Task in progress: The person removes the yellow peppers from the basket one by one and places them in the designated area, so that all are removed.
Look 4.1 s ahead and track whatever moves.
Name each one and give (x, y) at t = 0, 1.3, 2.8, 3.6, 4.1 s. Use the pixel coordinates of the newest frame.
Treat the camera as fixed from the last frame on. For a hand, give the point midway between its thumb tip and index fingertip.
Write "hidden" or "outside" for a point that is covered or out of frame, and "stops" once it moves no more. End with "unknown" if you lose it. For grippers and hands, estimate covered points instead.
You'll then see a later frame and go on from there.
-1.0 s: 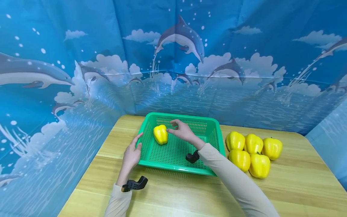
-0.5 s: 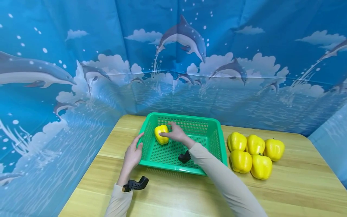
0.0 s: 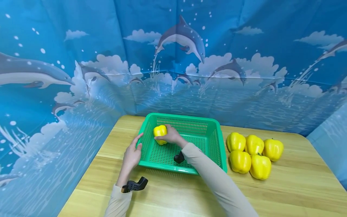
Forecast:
yellow bell pepper: (160, 134) (162, 137) (173, 131) (195, 131) (218, 139)
right hand: (166, 131) (167, 135) (179, 129) (202, 127) (226, 135)

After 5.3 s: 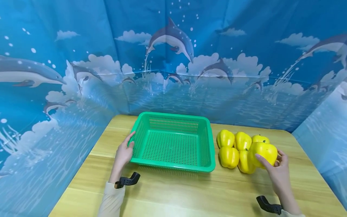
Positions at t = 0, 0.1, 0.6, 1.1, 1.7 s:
yellow bell pepper: (264, 154) (266, 156) (273, 162) (269, 167) (268, 167)
right hand: (273, 153) (275, 154) (281, 159) (279, 163) (278, 164)

